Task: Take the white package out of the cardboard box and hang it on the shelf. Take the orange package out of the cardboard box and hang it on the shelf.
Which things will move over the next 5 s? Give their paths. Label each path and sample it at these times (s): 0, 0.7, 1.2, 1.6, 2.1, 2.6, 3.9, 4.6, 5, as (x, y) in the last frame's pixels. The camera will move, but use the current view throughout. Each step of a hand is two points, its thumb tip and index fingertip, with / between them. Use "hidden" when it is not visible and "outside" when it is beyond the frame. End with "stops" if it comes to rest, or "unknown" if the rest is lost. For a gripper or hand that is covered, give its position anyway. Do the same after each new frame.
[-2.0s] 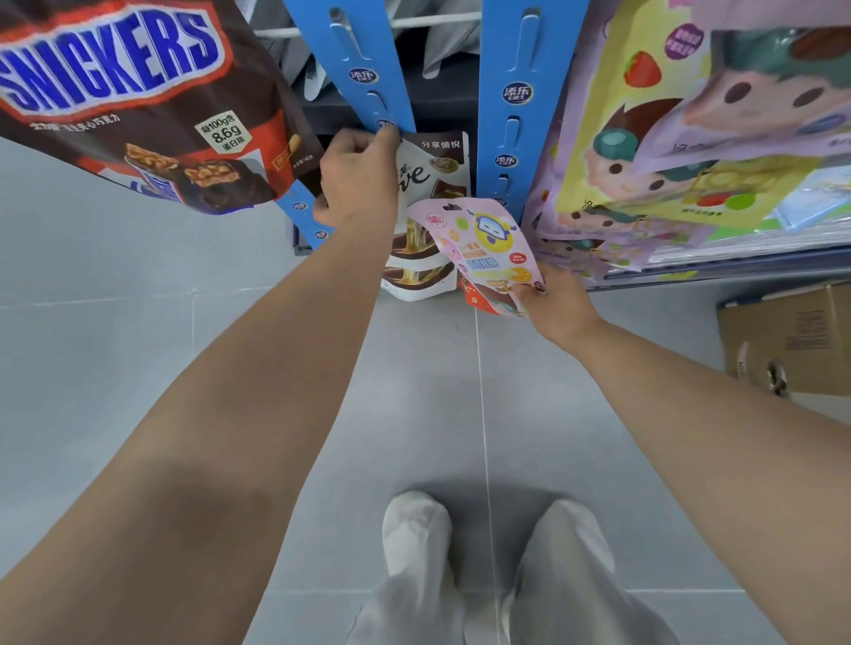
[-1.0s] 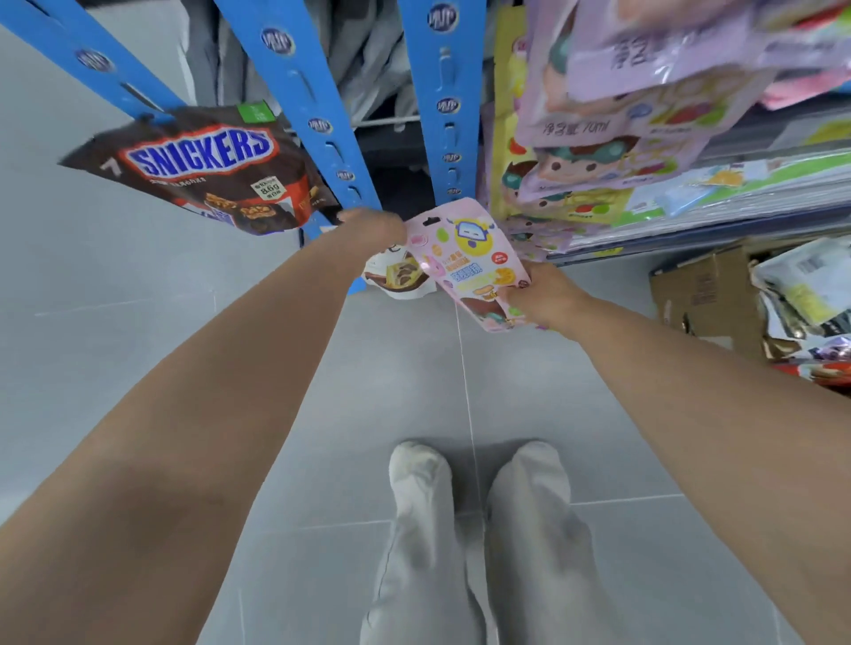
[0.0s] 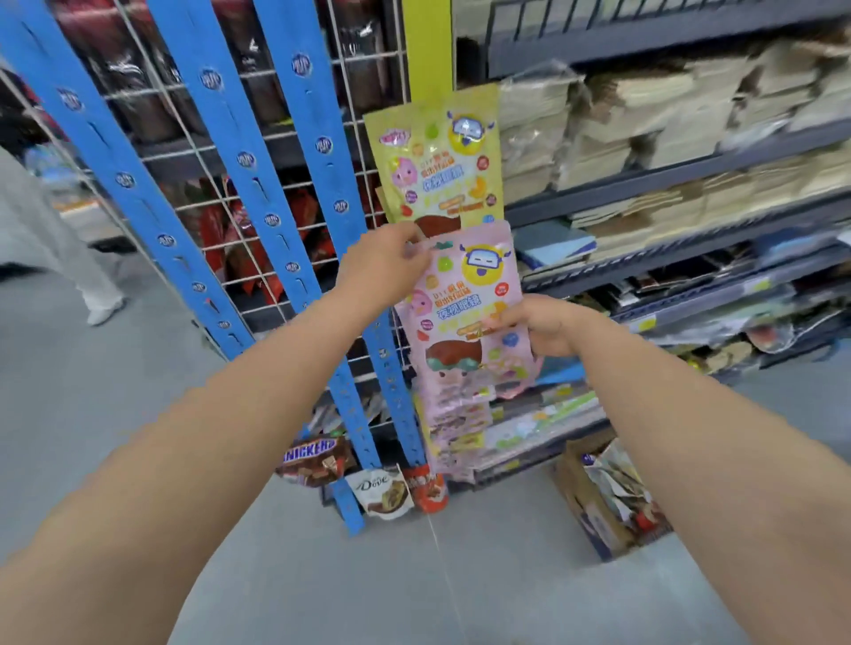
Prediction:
pink cartoon pouch: (465, 313) (456, 87) (449, 96) (441, 116) (431, 98) hidden hidden hidden hidden
orange snack pouch: hidden hidden hidden hidden hidden hidden (665, 495) (646, 472) (631, 471)
orange snack pouch: hidden hidden hidden hidden hidden hidden (711, 478) (695, 497) (677, 500)
left hand: (427, 245)/(421, 252) outside outside (400, 0)/(385, 10) (480, 139)/(473, 149) (677, 343)/(670, 349) (682, 495)/(684, 490) (634, 448)/(634, 448) (623, 448)/(619, 441)
right hand: (478, 327)/(464, 324) (474, 84)/(497, 69) (464, 82)/(487, 73) (457, 96)/(471, 104) (513, 156)/(542, 186) (718, 369)/(715, 391) (691, 477)/(687, 479) (693, 477)/(692, 483) unknown

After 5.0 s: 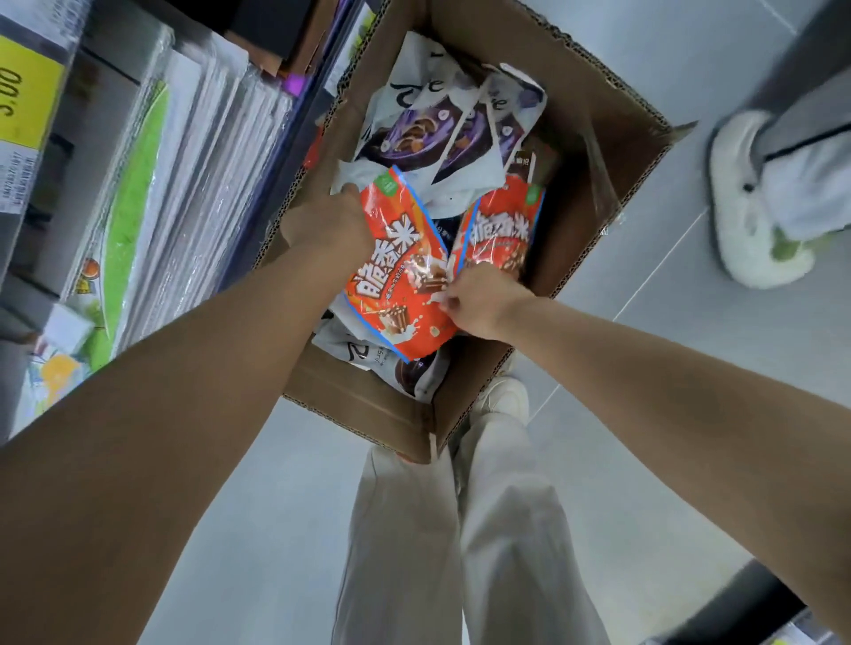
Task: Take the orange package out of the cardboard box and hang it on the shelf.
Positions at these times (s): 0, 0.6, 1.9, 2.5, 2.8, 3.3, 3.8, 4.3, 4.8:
orange snack pouch: (396, 266) (388, 277) (288, 287) (101, 607) outside (89, 641) (54, 543) outside (3, 529)
orange snack pouch: (503, 255) (464, 287) (386, 331) outside outside outside (52, 619) (36, 587) (56, 572)
left hand: (356, 222)/(345, 196) (360, 223)/(351, 210) (141, 436)/(169, 409) outside outside outside outside outside outside

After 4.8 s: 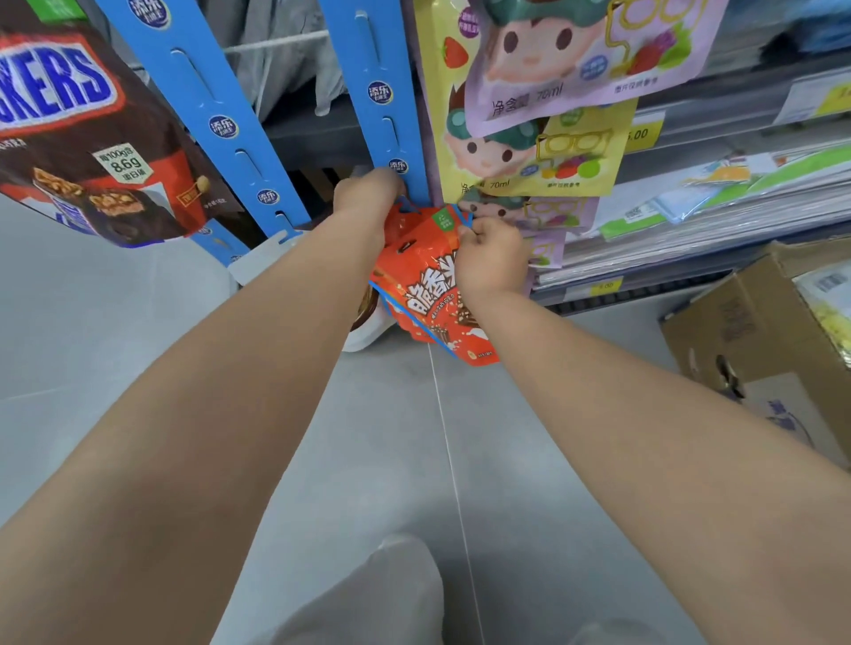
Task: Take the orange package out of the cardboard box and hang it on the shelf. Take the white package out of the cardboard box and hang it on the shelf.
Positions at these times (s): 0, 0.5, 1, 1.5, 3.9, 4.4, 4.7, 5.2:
orange snack pouch: (396, 246) (404, 281) (412, 314) stops
orange snack pouch: (439, 286) (428, 276) (409, 208) (415, 200) (347, 326) stops
white Dove pouch with gold picture: hidden hidden hidden hidden (847, 315) outside (849, 361) (825, 368)
left hand: (398, 190)/(393, 188) (409, 253)/(417, 238) (379, 121)/(378, 115) (394, 103)/(374, 129) unknown
right hand: (470, 226)/(471, 250) (470, 233)/(468, 237) (458, 158)/(462, 168) (467, 133)/(464, 142) outside outside outside outside

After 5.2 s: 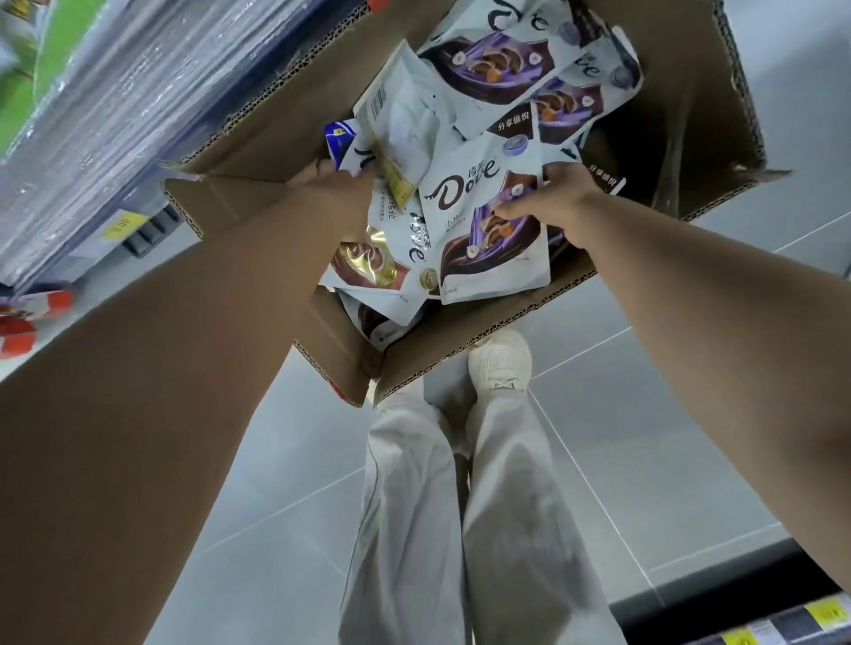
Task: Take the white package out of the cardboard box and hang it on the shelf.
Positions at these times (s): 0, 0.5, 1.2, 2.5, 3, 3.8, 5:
white Dove pouch with gold picture: (379, 246) (350, 294) hidden hidden outside outside outside
white Dove pouch with purple picture: (487, 213) (520, 188) hidden hidden outside outside outside
left hand: (372, 241)/(362, 169) (359, 311)/(324, 289) unknown
right hand: (496, 208)/(516, 198) (518, 199)/(522, 207) unknown

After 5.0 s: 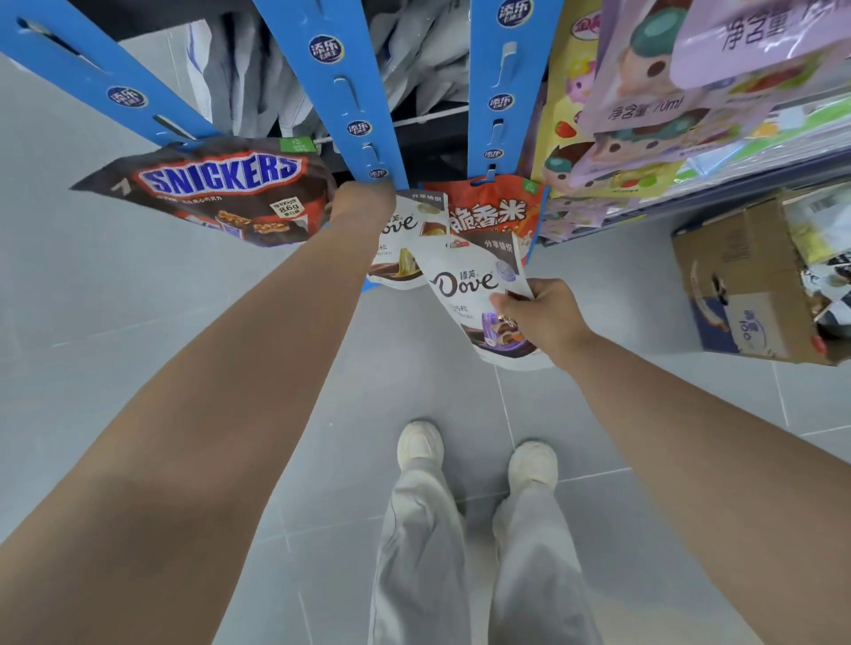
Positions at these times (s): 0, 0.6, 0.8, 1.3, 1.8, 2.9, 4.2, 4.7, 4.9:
white Dove pouch with gold picture: (403, 239) (397, 266) (397, 266) (397, 266) (397, 266) hidden hidden hidden hidden
white Dove pouch with purple picture: (481, 295) (452, 294) (433, 267) (428, 212) (418, 196) (420, 226) hidden hidden hidden
left hand: (388, 179)/(374, 188) (390, 237)/(400, 227) (371, 204)/(376, 196) (364, 142)/(359, 140) (347, 128)/(350, 141) (380, 197)/(379, 181) outside outside/(841, 239) (800, 258)/(773, 252)
right hand: (496, 296)/(491, 291) (459, 288)/(458, 276) (447, 254)/(443, 262) (462, 200)/(456, 231) (445, 182)/(445, 213) (482, 253)/(478, 252) outside outside outside

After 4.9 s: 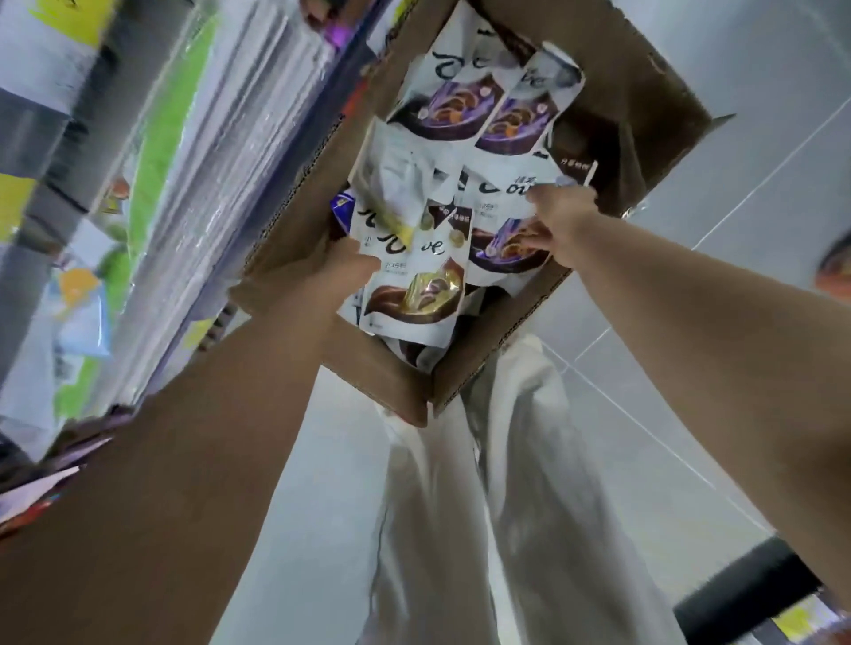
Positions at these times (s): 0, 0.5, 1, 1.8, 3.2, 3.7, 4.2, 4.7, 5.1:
white Dove pouch with brown and gold picture: (416, 279) (429, 294) (323, 333) hidden outside outside outside outside hidden
white Dove pouch with purple picture: (512, 219) (496, 232) (463, 243) hidden outside outside outside outside outside
left hand: (380, 263)/(367, 256) (420, 283)/(412, 275) (325, 354)/(311, 289) unknown
right hand: (527, 190)/(555, 197) (517, 198)/(527, 207) (462, 190)/(489, 229) unknown

